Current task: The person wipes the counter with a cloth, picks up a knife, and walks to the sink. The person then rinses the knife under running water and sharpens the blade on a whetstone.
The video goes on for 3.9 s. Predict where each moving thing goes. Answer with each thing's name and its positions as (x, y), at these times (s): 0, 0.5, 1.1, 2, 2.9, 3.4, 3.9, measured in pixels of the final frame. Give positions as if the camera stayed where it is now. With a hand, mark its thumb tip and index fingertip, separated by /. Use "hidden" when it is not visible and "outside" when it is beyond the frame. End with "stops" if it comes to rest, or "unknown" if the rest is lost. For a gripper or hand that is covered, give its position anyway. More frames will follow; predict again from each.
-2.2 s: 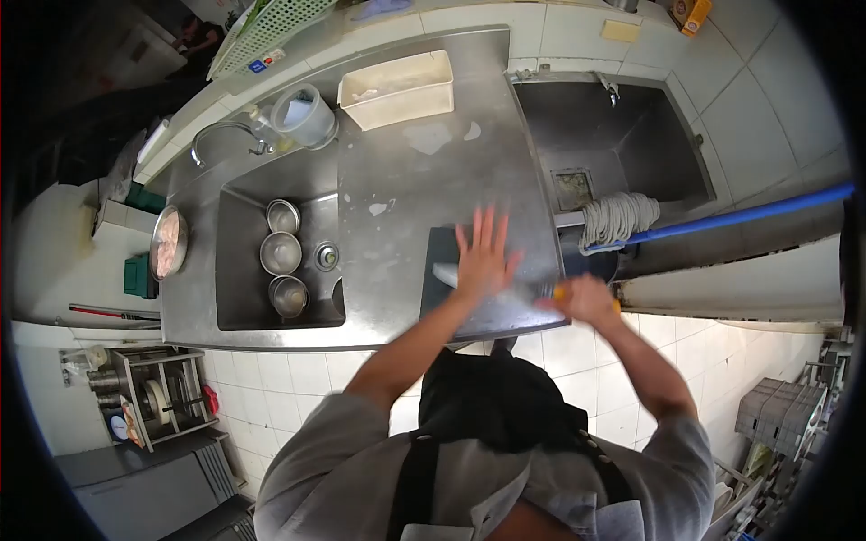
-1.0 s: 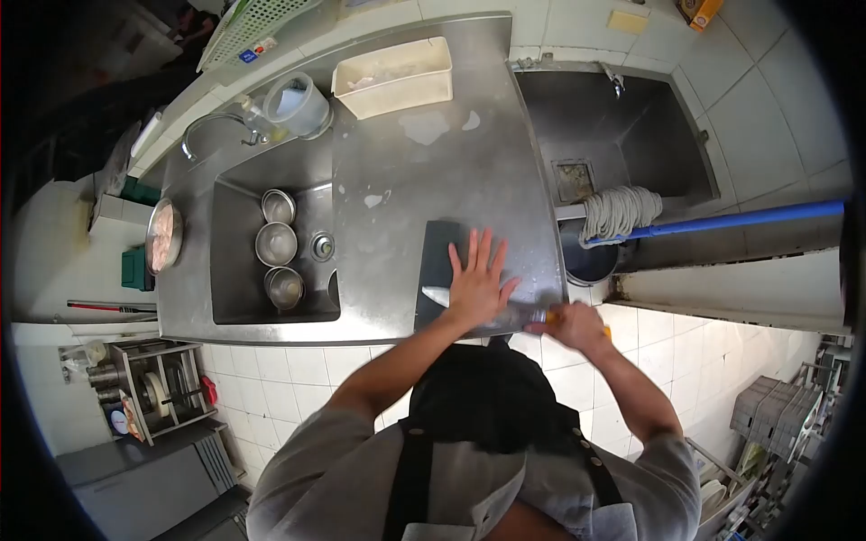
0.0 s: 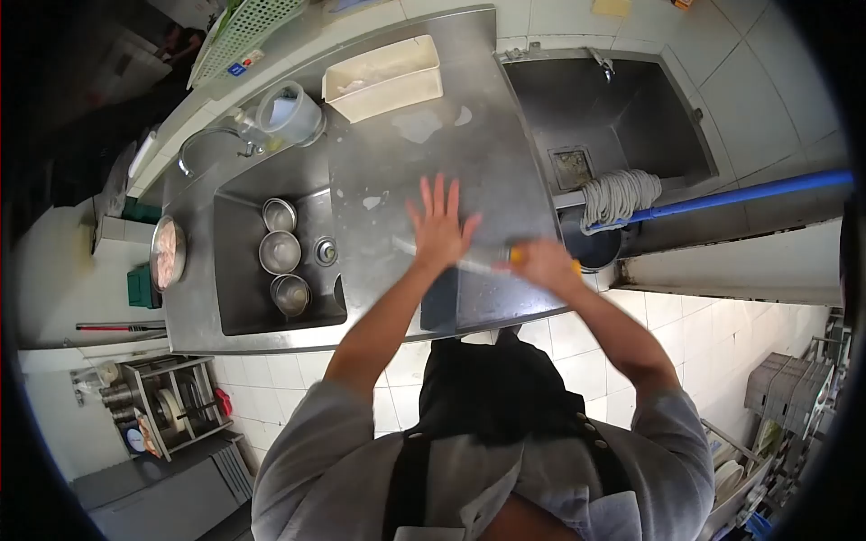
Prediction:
chef's knife with orange handle: (486, 258) (458, 308) (438, 250) (437, 294) (466, 257) (470, 291) (487, 240)
left hand: (477, 220)/(454, 184) (448, 255)/(420, 221) (424, 221)/(397, 190) (433, 242)/(412, 206) (464, 233)/(447, 194) (470, 242)/(453, 205) (490, 215)/(470, 174)
right hand: (496, 273)/(516, 254) (470, 303)/(488, 280) (446, 267)/(471, 245) (448, 296)/(469, 264) (478, 293)/(494, 266) (483, 290)/(502, 264) (499, 257)/(524, 241)

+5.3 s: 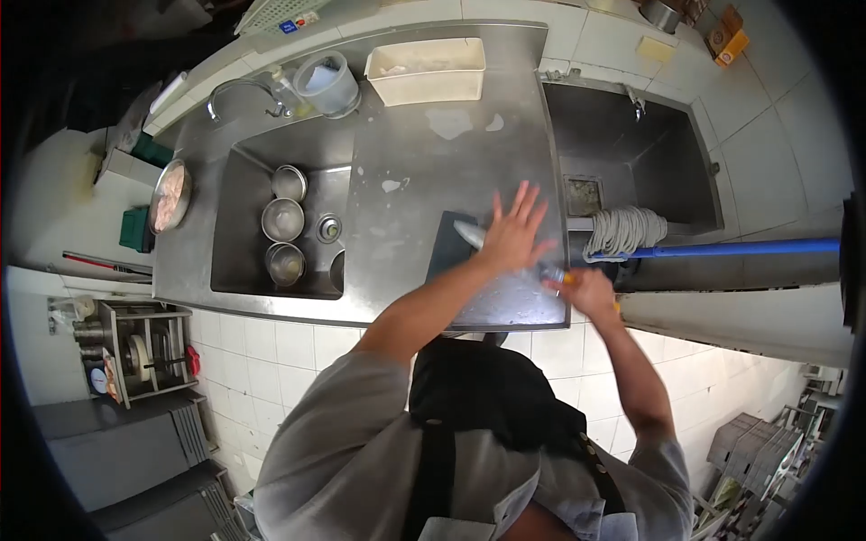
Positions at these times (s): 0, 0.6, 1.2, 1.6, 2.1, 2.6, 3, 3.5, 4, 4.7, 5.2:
chef's knife with orange handle: (537, 268) (532, 312) (529, 278) (506, 291) (470, 251) (454, 232) (447, 249) (442, 284) (450, 237) (473, 247) (489, 282)
left hand: (551, 250)/(544, 208) (544, 269)/(538, 231) (540, 243)/(534, 204) (516, 250)/(508, 207) (476, 222)/(463, 184) (455, 205)/(440, 167) (450, 218)/(437, 181) (451, 229)/(436, 193) (451, 207)/(436, 173) (482, 210)/(470, 170) (499, 233)/(488, 195)
right hand: (545, 289)/(569, 286) (542, 320)/(565, 313) (537, 294)/(560, 286) (515, 296)/(538, 285) (479, 261)/(498, 245) (457, 249)/(482, 239) (451, 260)/(480, 253) (451, 282)/(476, 262) (451, 251)/(481, 246) (478, 256)/(501, 247) (498, 287)/(519, 269)

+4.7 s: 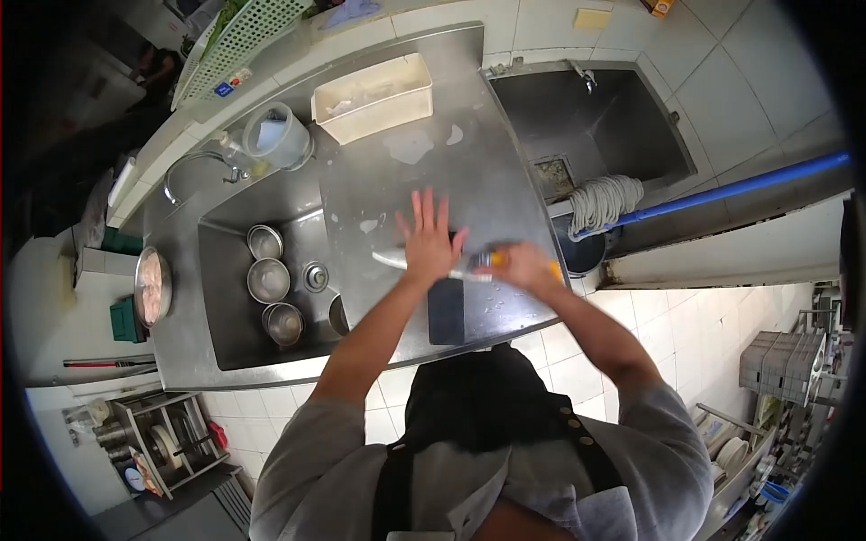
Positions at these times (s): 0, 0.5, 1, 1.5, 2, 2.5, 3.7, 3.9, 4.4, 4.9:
chef's knife with orange handle: (467, 266) (491, 297) (520, 273) (536, 276) (543, 303) (535, 260) (518, 304) (512, 255) (501, 303) (463, 268)
left hand: (465, 228)/(443, 192) (488, 246)/(468, 213) (524, 254)/(502, 217) (541, 244)/(515, 205) (542, 257)/(519, 221) (536, 232)/(512, 196) (521, 260)/(500, 222) (513, 225)/(488, 188) (503, 253)/(482, 215) (460, 234)/(429, 200)
right hand: (475, 275)/(493, 258) (501, 299)/(515, 275) (528, 290)/(549, 278) (548, 290)/(572, 280) (552, 305)/(571, 288) (544, 277)/(565, 263) (529, 305)/(547, 286) (523, 273)/(542, 258) (511, 306)/(524, 285) (473, 285)/(488, 264)

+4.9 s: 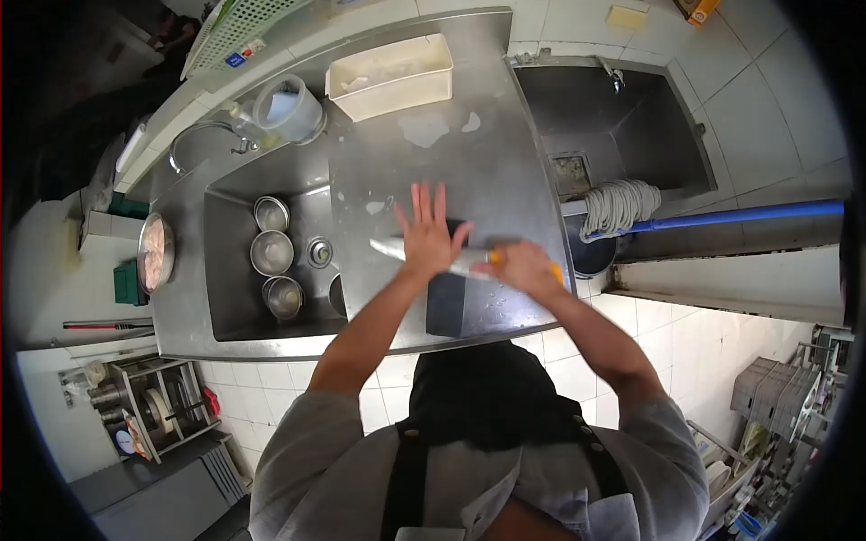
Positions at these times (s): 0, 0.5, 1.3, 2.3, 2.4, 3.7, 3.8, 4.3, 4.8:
chef's knife with orange handle: (467, 261) (450, 263) (503, 280) (531, 272) (530, 321) (486, 312) (473, 291) (447, 266) (451, 288)
left hand: (468, 225)/(438, 187) (454, 228)/(423, 188) (479, 277)/(482, 267) (519, 301)/(517, 264) (517, 340)/(516, 305) (493, 328)/(462, 287) (487, 318)/(453, 277) (467, 300)/(425, 261) (474, 330)/(430, 290)
right hand: (475, 280)/(493, 260) (457, 271)/(481, 255) (529, 295)/(525, 282) (564, 301)/(543, 276) (564, 331)/(539, 310) (500, 312)/(484, 293) (492, 300)/(476, 281) (463, 284)/(450, 263) (470, 293)/(453, 272)

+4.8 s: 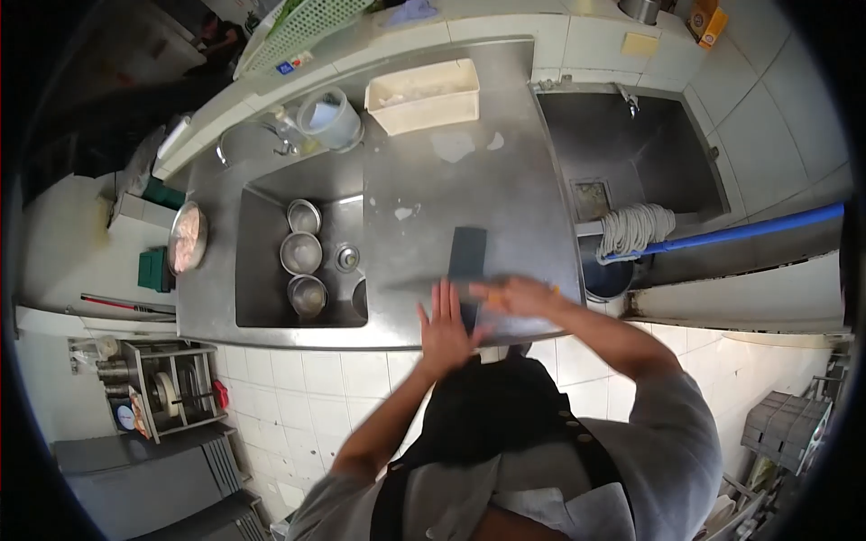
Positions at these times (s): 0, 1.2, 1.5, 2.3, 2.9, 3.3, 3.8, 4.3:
chef's knife with orange handle: (467, 289) (526, 276) (532, 279) (534, 324) (528, 305) (520, 302) (553, 260) (573, 246)
dark grey whetstone: (465, 273) (465, 273) (465, 273) (465, 273) (456, 258) stops
left hand: (485, 330)/(447, 290) (530, 318)/(507, 273) (542, 324)/(522, 280) (541, 351)/(525, 308) (443, 298)/(419, 265) (437, 295)/(412, 261) stops
right hand: (485, 296)/(470, 275) (538, 309)/(527, 281) (552, 313)/(544, 291) (561, 338)/(549, 314) (544, 312)/(539, 307) (530, 315)/(537, 329) (554, 295)/(550, 315) (571, 284)/(566, 307)

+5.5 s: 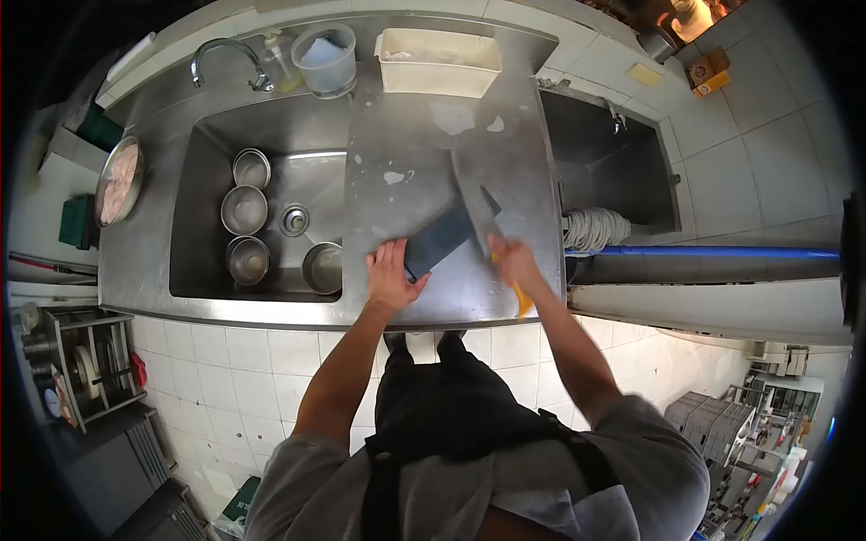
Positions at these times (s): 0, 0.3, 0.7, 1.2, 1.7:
chef's knife with orange handle: (483, 227) (484, 208) (481, 206) (482, 223) (484, 274)
right hand: (493, 252)/(491, 253) (478, 230)/(491, 245) (481, 225)/(486, 240) (475, 235)/(488, 242) (480, 271)/(493, 284)

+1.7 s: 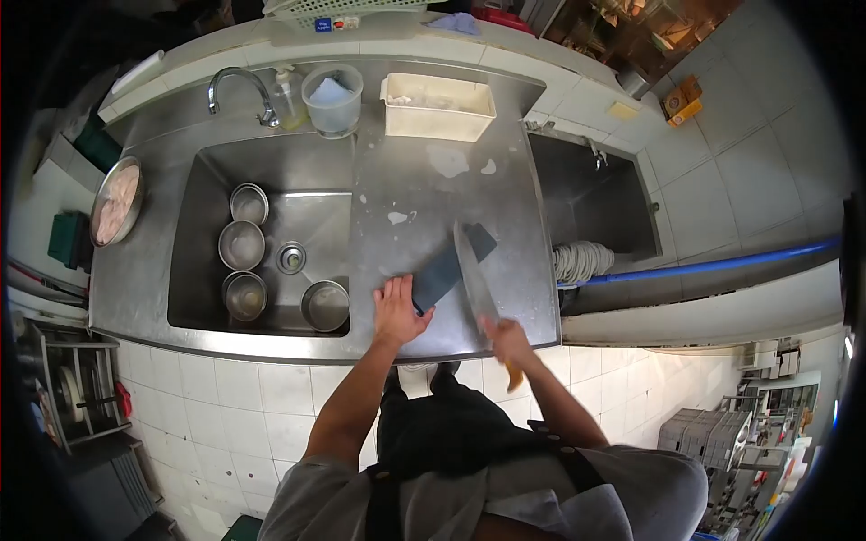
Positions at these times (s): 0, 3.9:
chef's knife with orange handle: (483, 307) (492, 351)
right hand: (480, 305)/(491, 316) (493, 353)/(496, 349)

